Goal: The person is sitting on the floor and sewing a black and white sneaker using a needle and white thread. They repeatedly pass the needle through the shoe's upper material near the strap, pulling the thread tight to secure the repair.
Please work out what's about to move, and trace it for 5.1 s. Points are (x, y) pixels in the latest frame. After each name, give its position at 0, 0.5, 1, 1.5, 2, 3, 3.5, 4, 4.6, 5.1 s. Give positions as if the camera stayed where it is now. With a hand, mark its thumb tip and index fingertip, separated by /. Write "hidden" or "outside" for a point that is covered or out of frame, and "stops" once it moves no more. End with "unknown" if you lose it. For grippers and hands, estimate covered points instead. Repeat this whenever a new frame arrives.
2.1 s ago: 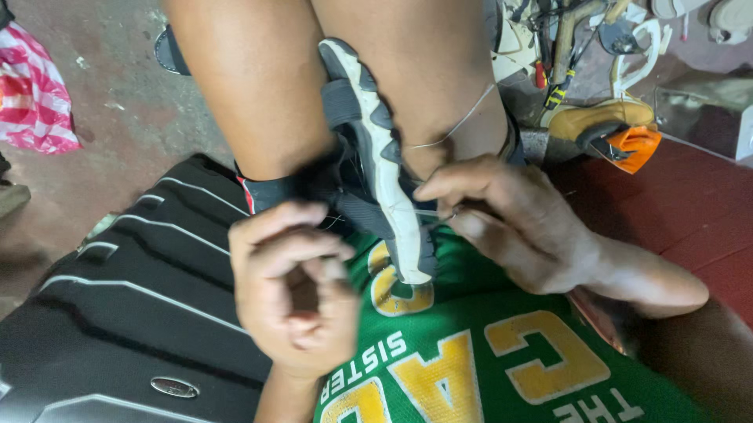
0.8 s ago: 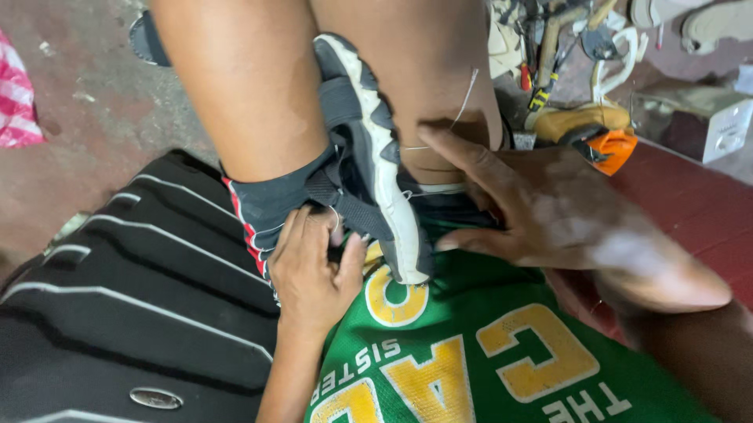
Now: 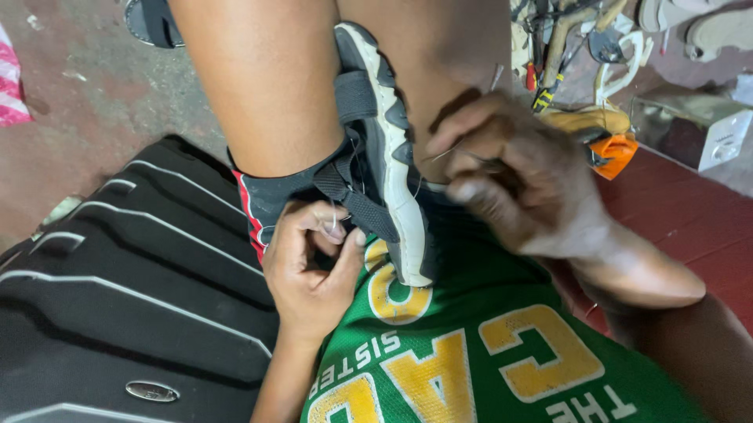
black and white strapped sandal: (379, 159) (381, 164) (380, 158) (394, 158) (402, 127) (394, 117) (399, 119) (396, 121) (388, 119) (402, 131)
wooden-handled stitching needle (awl): (447, 153) (445, 223) (454, 193) (462, 165) (460, 166) (458, 168) (468, 179) (448, 182) (476, 172) (500, 163)
white thread: (335, 219) (354, 225) (387, 202) (301, 154) (387, 206) (386, 162) (388, 163) (393, 165) (384, 164) (366, 197)
left hand: (357, 233)/(335, 216) (369, 229)/(349, 222) (362, 243)/(340, 259) (394, 216)/(379, 193) (396, 219)/(376, 208) (399, 187)/(386, 169) (405, 198)/(392, 168) (403, 204)/(393, 170) (399, 201)/(389, 165) (343, 301)/(326, 283)
right hand: (449, 184)/(457, 174) (449, 221)/(459, 229) (388, 228)/(404, 226) (451, 186)/(456, 210) (482, 189)/(473, 204) (473, 191)/(445, 171) (487, 216)/(454, 176) (453, 188)/(459, 181) (426, 180)/(454, 179) (460, 185)/(476, 174)

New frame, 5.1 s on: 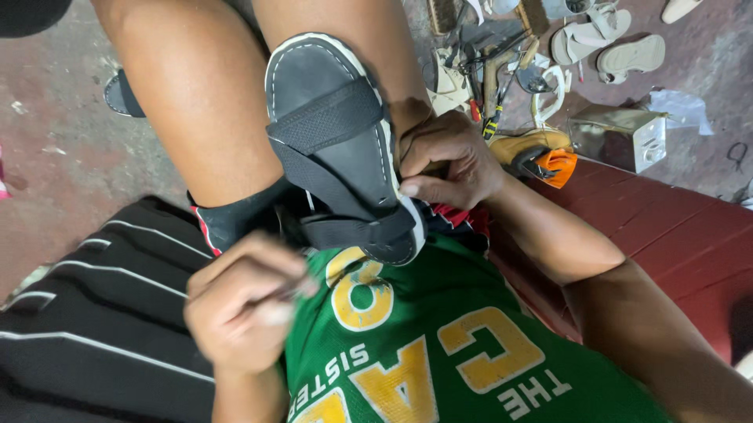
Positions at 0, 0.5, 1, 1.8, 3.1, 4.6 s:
black and white strapped sandal: (344, 150) (348, 133) (349, 131) (374, 133) (439, 131) (450, 137)
white thread: (309, 206) (298, 231) (288, 252) (284, 234) (199, 122) (257, 33)
left hand: (293, 298)/(282, 289) (232, 255)/(190, 226) (253, 290)/(257, 289) (201, 264)/(201, 258) outside outside
right hand: (401, 191)/(415, 181) (399, 178)/(416, 173) (395, 170)/(412, 168) (435, 164)/(443, 166) (490, 164)/(493, 164) (495, 163)/(498, 166)

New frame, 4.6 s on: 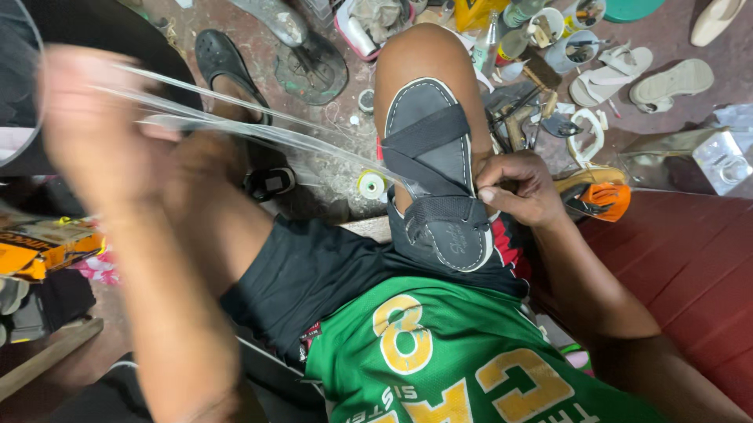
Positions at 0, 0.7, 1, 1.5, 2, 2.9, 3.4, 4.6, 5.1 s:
black and white strapped sandal: (435, 174) (418, 171) (430, 167) (427, 169) (439, 161) (406, 183) (365, 205) (344, 205) (341, 210)
wooden-handled stitching needle (awl): hidden hidden hidden hidden hidden (470, 211) (407, 228) (360, 234) (405, 218)
white thread: (271, 127) (361, 146) (401, 189) (359, 136) hidden hidden (375, 239) (349, 238) (385, 227)
left hand: (127, 72)/(125, 81) (343, 155)/(351, 126) (43, 59)/(46, 38) (328, 129)/(334, 124) unknown
right hand: (478, 190)/(484, 192) (467, 196)/(476, 196) (476, 191)/(484, 193) (475, 190)/(482, 191) (483, 189)/(490, 189) (444, 215)/(450, 212) (411, 233)/(424, 225) (403, 232)/(395, 226) (396, 238)/(440, 207)

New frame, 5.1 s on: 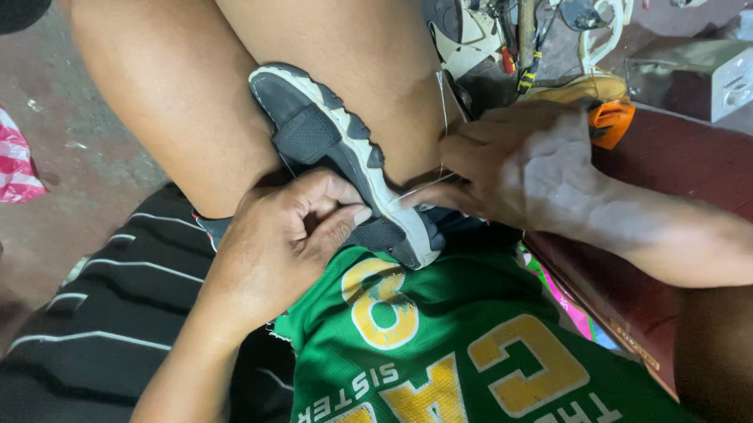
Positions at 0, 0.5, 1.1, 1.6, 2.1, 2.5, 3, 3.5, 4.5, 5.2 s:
black and white strapped sandal: (347, 167) (343, 155) (348, 169) (350, 170) (348, 150) (348, 162) (343, 150) (339, 155) (341, 161) (336, 155)
wooden-handled stitching needle (awl): (433, 182) (438, 190) (465, 209) (462, 205) (460, 200) (458, 197) (425, 198) (414, 195) (441, 192) (386, 209)
white thread: (406, 195) (419, 209) (337, 238) (399, 166) (380, 208) (325, 172) (328, 165) (282, 205) (315, 213) (241, 157)
left hand: (361, 214)/(353, 199) (403, 229)/(392, 203) (331, 243)/(334, 189) (418, 256)/(351, 136) (419, 239)/(365, 112) (254, 201)/(248, 179) (348, 210)/(313, 208) (169, 203)/(145, 225) (244, 216)/(245, 232) (346, 212)/(299, 224)
right hand: (418, 208)/(483, 172) (433, 208)/(474, 178) (463, 238)/(459, 228) (463, 150)/(462, 138) (447, 204)/(430, 175) (438, 247)/(428, 169) (382, 239)/(391, 167) (388, 250)/(387, 153) (451, 200)/(455, 190) (374, 220)/(390, 215)

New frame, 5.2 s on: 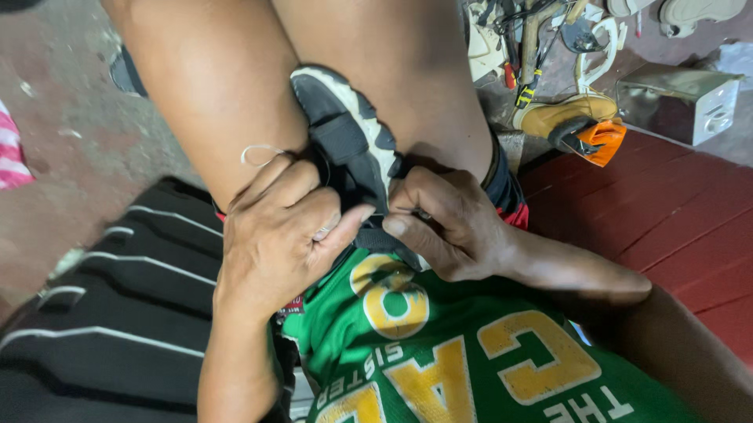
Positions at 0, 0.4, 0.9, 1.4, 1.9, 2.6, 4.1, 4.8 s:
black and white strapped sandal: (359, 159) (366, 168) (363, 163) (370, 167) (373, 163) (374, 162) (374, 155) (377, 152)
wooden-handled stitching needle (awl): (406, 213) (435, 194) (456, 169) (475, 146) (457, 161) (432, 180) (410, 199) (420, 201)
white thread: (265, 155) (352, 217) (419, 161) (428, 160) (427, 164) (427, 164) (308, 224) (383, 223)
left hand: (366, 214)/(320, 225) (324, 207)/(285, 217) (375, 219)/(345, 177) (383, 210)/(361, 182) (409, 232)/(364, 185) (405, 221)/(378, 184) (207, 236)/(208, 246) (337, 240)/(323, 240)
right hand: (394, 224)/(409, 219) (413, 205)/(424, 209) (490, 163)/(466, 160) (481, 164)/(463, 155) (462, 205)/(430, 190) (467, 203)/(432, 184) (434, 188)/(446, 189) (439, 195)/(443, 186)

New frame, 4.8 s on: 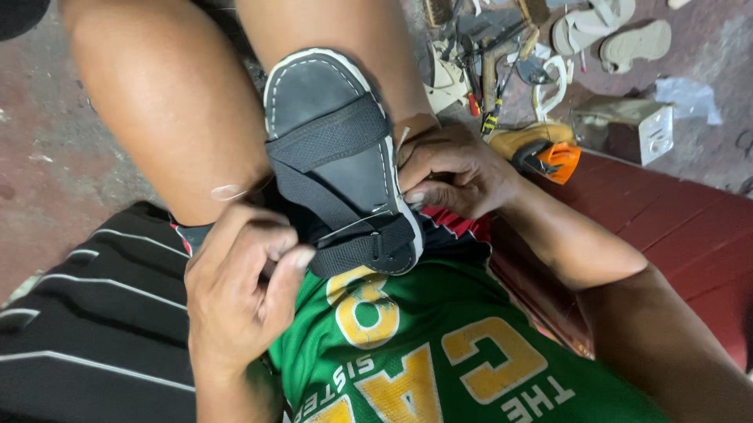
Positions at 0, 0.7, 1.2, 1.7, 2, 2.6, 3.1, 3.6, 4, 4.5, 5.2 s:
wooden-handled stitching needle (awl): (384, 207) (353, 204) (358, 201) (415, 187) (447, 183) (385, 206) (434, 207) (424, 208) (417, 209) (407, 210) (403, 206)
white thread: (347, 228) (344, 209) (353, 211) (364, 206) (393, 189) (349, 215) (380, 224) (408, 158) (373, 220) (343, 204) (244, 213)
left hand: (302, 245)/(288, 245) (327, 206)/(330, 192) (340, 214)/(340, 205) (335, 212)/(331, 200) (384, 235)/(363, 206) (333, 217)/(311, 169) (385, 232)/(381, 146) (406, 245)/(369, 129) (399, 237)/(363, 133) (337, 211)/(322, 201) (110, 220)/(84, 263)
right hand: (401, 201)/(404, 192) (396, 204)/(389, 194) (401, 204)/(400, 195) (401, 204)/(457, 177) (428, 200)/(483, 180) (389, 196)/(381, 185) (409, 232)/(412, 222) (450, 123)/(459, 115) (429, 200)/(418, 172) (369, 257)/(377, 181) (360, 246)/(371, 181)

